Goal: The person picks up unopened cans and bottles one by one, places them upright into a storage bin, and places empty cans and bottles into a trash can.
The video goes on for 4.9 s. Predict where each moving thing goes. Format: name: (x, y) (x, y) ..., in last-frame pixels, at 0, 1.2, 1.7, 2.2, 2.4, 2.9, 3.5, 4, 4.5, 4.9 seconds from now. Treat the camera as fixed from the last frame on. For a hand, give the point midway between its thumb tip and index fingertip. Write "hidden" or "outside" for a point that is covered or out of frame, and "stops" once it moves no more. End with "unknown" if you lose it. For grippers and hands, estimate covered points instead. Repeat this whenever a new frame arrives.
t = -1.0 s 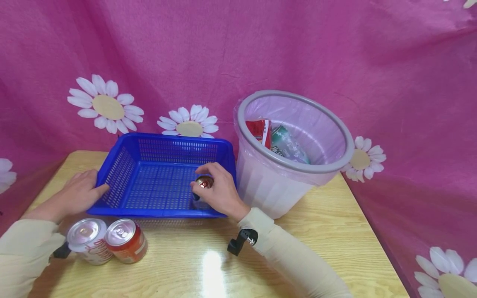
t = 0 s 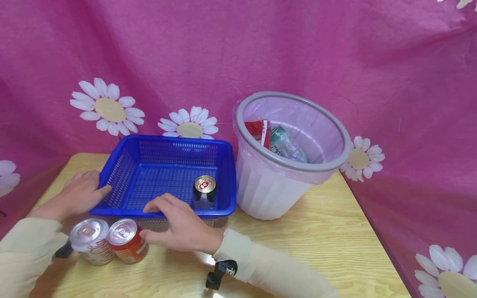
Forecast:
right hand: (152, 219) (140, 232) (131, 232) (123, 232) (121, 232) (122, 234) (123, 234) (125, 237) stops

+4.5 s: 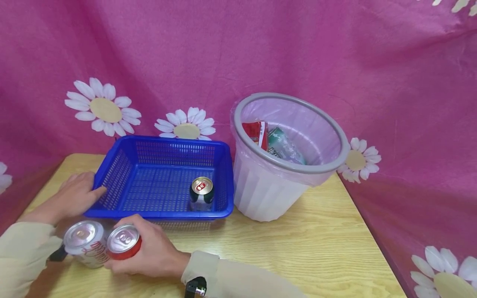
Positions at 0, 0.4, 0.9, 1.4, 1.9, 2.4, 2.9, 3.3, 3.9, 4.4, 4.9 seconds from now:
red soda can: (124, 243) (126, 242) (130, 229) (145, 207) (151, 193) (160, 179) (161, 178) (160, 179) (162, 182) (167, 184) (168, 188)
right hand: (121, 242) (122, 241) (123, 227) (137, 205) (146, 189) (156, 173) (158, 173) (160, 177) (164, 179) (168, 183) (171, 188)

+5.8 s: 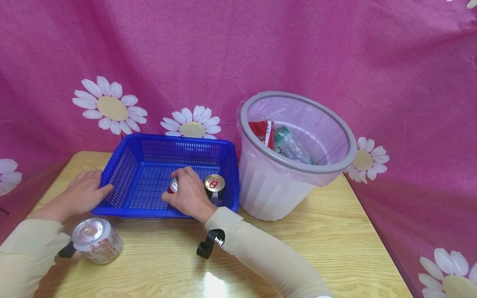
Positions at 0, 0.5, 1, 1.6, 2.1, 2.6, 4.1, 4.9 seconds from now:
right hand: (175, 184) (173, 181) (171, 181) (159, 185) (141, 198) (126, 216) (117, 230) (114, 229)

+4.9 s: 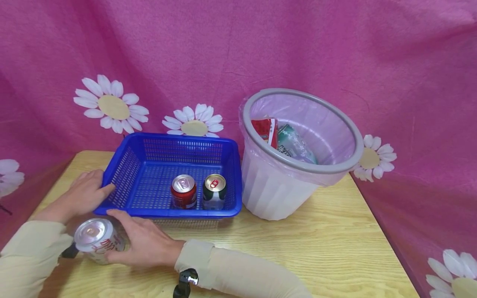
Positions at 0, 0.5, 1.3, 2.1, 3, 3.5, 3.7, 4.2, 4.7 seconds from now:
white can with red lettering: (98, 239) (98, 239) (96, 237) (93, 238) (97, 242) (100, 244) (103, 243) (117, 239) (120, 237)
right hand: (116, 229) (109, 232) (101, 229) (95, 232) (98, 238) (100, 242) (104, 241) (116, 237) (119, 237)

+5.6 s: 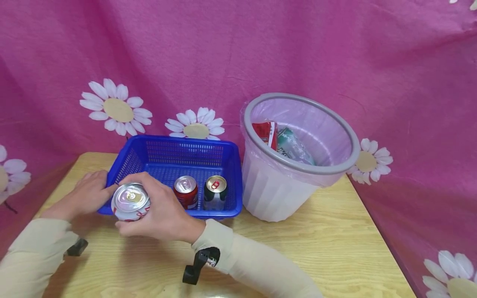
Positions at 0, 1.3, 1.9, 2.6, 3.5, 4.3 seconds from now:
white can with red lettering: (132, 204) (141, 176) (143, 179) (145, 186) (144, 190) (146, 190)
right hand: (128, 202) (140, 173) (144, 178) (148, 185) stops

